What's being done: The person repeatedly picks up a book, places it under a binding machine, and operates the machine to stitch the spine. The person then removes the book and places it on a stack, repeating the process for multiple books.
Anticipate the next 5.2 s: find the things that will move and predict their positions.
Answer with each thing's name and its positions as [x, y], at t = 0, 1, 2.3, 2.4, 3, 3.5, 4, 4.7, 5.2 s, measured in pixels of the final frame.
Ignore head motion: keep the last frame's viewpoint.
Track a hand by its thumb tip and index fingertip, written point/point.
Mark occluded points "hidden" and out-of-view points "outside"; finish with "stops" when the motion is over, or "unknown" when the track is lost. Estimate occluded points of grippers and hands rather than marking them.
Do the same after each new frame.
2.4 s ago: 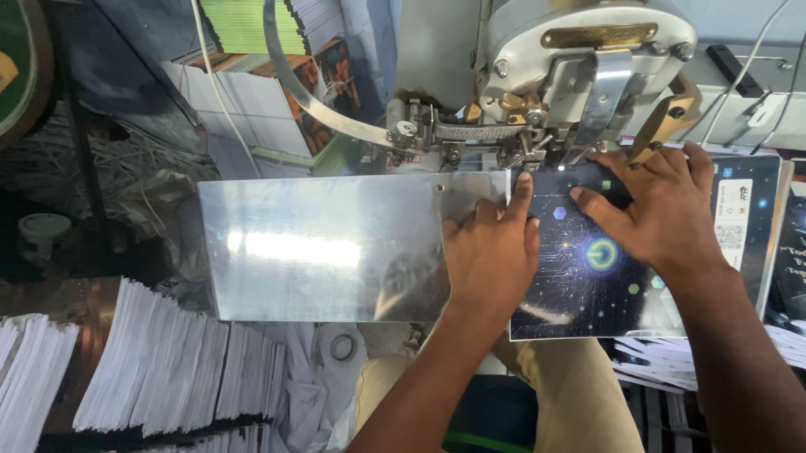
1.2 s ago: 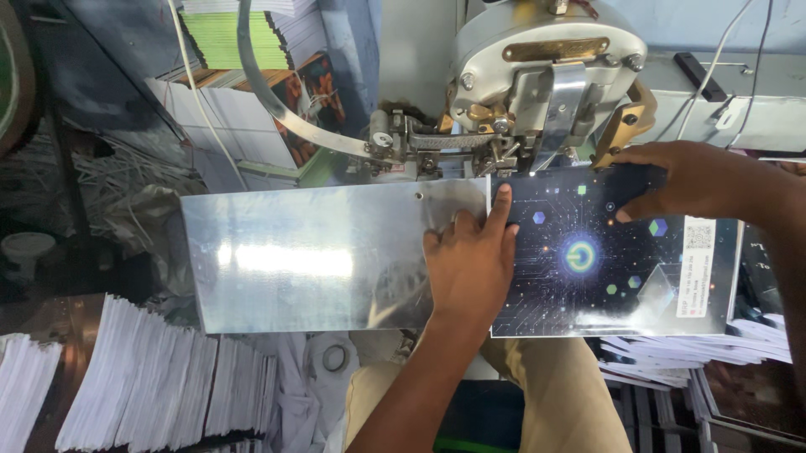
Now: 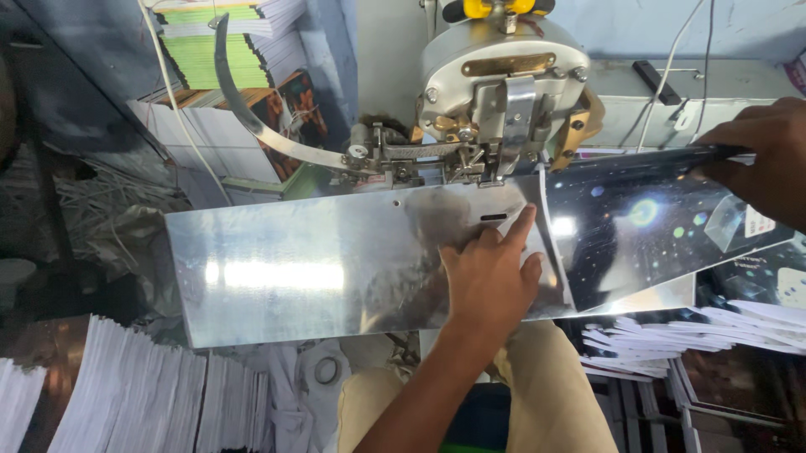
dark blue and white notebook with face cover: [667, 226] [762, 86] [693, 196] [675, 197] [669, 198] [677, 209] [737, 194] [772, 239] [757, 249]
left hand: [536, 261]/[528, 208] [547, 265]/[531, 231] [589, 198]/[607, 215] [579, 200]/[590, 222] [579, 207]/[592, 235] [577, 215]/[585, 247] [564, 225]/[574, 241] stops
right hand: [702, 174]/[699, 151] [773, 164]/[765, 160] [610, 242]/[614, 193] [594, 235]/[601, 191] [664, 274]/[702, 255] [684, 299]/[672, 272] [767, 294]/[752, 283] [798, 278]/[778, 272] [757, 284]/[738, 296]

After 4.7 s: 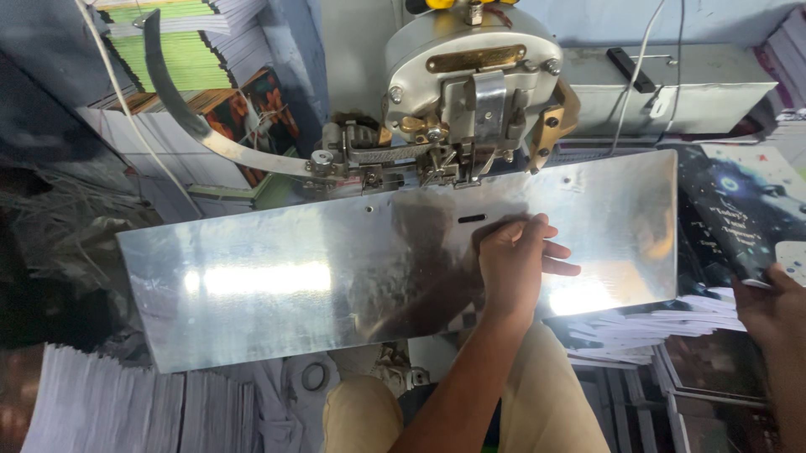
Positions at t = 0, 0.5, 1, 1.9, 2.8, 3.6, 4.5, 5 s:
dark blue and white notebook with face cover: [749, 218] [736, 228] [740, 231] [718, 235] [718, 235] hidden hidden hidden
left hand: [544, 218]/[556, 236] [541, 223]/[554, 239] [541, 222]/[555, 239] [536, 221]/[556, 224] [444, 234]/[448, 222] [350, 235]/[347, 225] [283, 244]/[304, 262] [190, 296]/[160, 272]
right hand: [776, 255]/[757, 250] [738, 262]/[719, 275] [726, 262]/[737, 265] [549, 225]/[548, 196] [471, 237]/[465, 198] [390, 241]/[372, 204] [304, 267]/[292, 195] [295, 269]/[314, 185]

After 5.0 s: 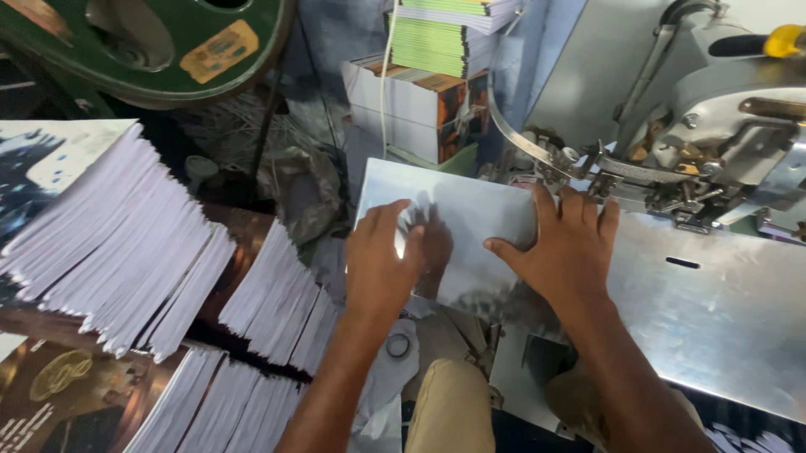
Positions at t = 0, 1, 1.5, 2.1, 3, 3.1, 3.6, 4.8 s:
dark blue and white notebook with face cover: [40, 170] [40, 170] outside [28, 188] [144, 215] [184, 224] [311, 249] [486, 247]
left hand: [418, 232]/[405, 204] [94, 221]/[52, 191] [66, 241]/[64, 225] [155, 215]/[143, 205] [258, 258]/[262, 237] [289, 272]/[295, 251] [376, 320]/[376, 286] [470, 226]/[484, 161]
right hand: [487, 247]/[537, 183] [491, 246]/[541, 184] [491, 247]/[544, 184] [497, 240]/[544, 181] [338, 197]/[294, 232] [326, 203]/[303, 218] [378, 252]/[374, 239] [549, 287]/[536, 267]

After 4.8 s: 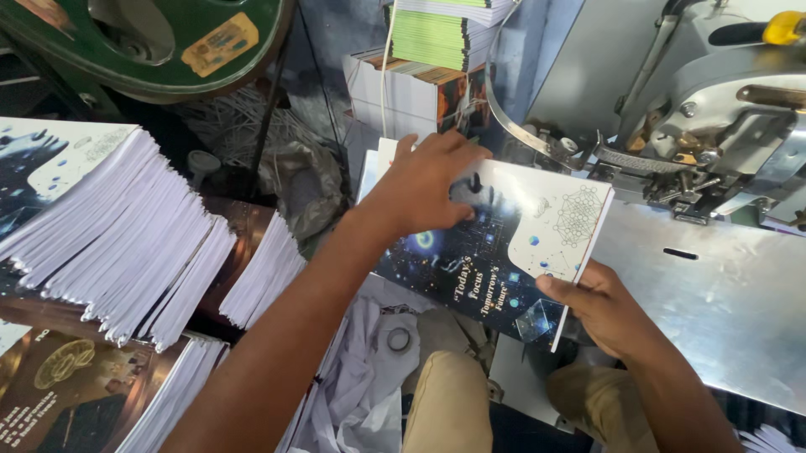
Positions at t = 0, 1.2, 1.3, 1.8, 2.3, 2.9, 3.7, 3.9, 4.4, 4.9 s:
dark blue and white notebook with face cover: [485, 242] [514, 260] [517, 258] [518, 261] [522, 261] [525, 258] [510, 269] [503, 269] [455, 251] [415, 239]
left hand: [469, 220]/[484, 155] [495, 220]/[517, 191] [497, 223]/[521, 191] [500, 226]/[516, 200] [502, 233]/[501, 187] [428, 235]/[428, 228] [420, 290]/[427, 273] [414, 287]/[419, 266] [359, 278]/[362, 254] [293, 241]/[295, 239]
right hand: [547, 282]/[534, 263] [586, 298]/[580, 280] [589, 299]/[583, 279] [588, 301]/[583, 281] [591, 299]/[584, 281] [597, 300]/[589, 280] [589, 296]/[577, 277] [582, 299]/[574, 277] [580, 309]/[567, 256] [510, 325]/[499, 302]

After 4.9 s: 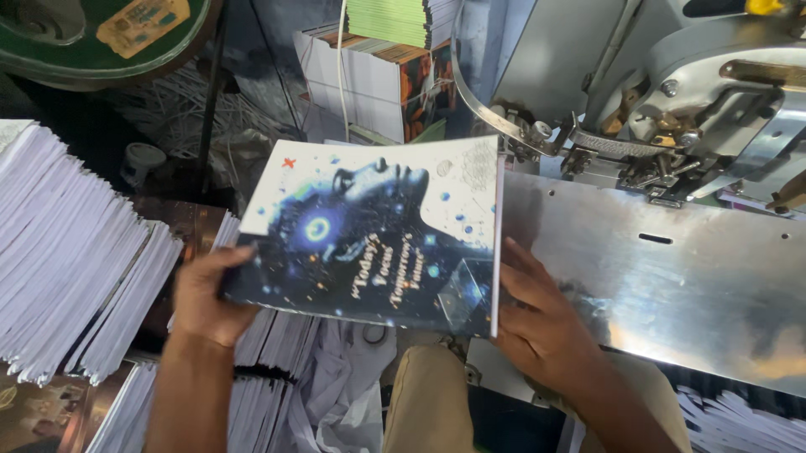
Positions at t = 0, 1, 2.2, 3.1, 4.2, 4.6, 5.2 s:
dark blue and white notebook with face cover: [375, 237] [301, 170] [395, 224] [439, 243] [513, 260] [531, 263] [559, 270]
left hand: [244, 245]/[248, 242] [156, 205]/[163, 196] [324, 162]/[315, 159] [371, 180]/[346, 157] [428, 210]/[420, 173] [444, 212]/[435, 175] [475, 219]/[468, 180]
right hand: [483, 324]/[469, 300] [406, 266]/[393, 241] [486, 196]/[496, 228] [532, 208]/[548, 234] [617, 221]/[625, 234] [638, 226]/[643, 244] [673, 236]/[682, 253]

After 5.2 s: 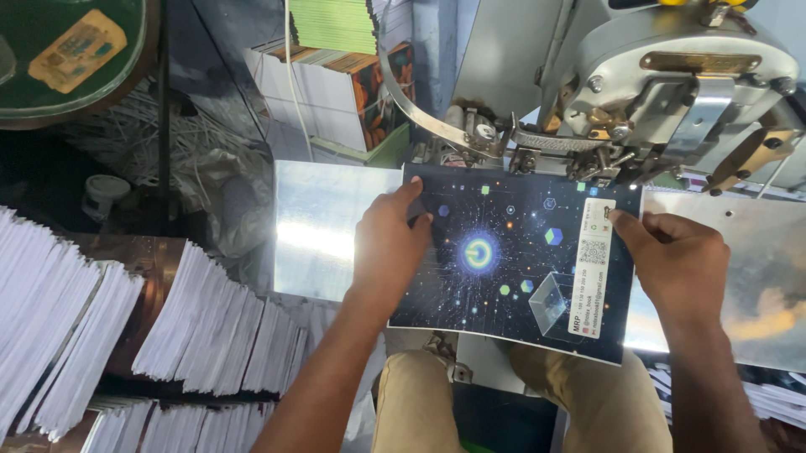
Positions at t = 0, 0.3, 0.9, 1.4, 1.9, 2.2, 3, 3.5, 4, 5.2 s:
dark blue and white notebook with face cover: [514, 260] [525, 261] [525, 261] [529, 261] [535, 264] [542, 264] [591, 270] [602, 272] [603, 275] [655, 282]
left hand: [426, 217]/[416, 178] [437, 224]/[427, 184] [441, 222]/[431, 183] [443, 222]/[432, 184] [450, 225]/[440, 186] [458, 225]/[447, 186] [505, 232]/[496, 193] [516, 233]/[507, 195] [515, 236]/[506, 197] [542, 244]/[549, 198]
right hand: [621, 217]/[632, 232] [626, 226]/[662, 238] [628, 230]/[647, 191] [632, 230]/[648, 187] [630, 229]/[651, 193] [629, 229]/[651, 183] [622, 232]/[646, 188] [634, 234]/[657, 184] [635, 235]/[655, 186] [602, 219]/[637, 196]

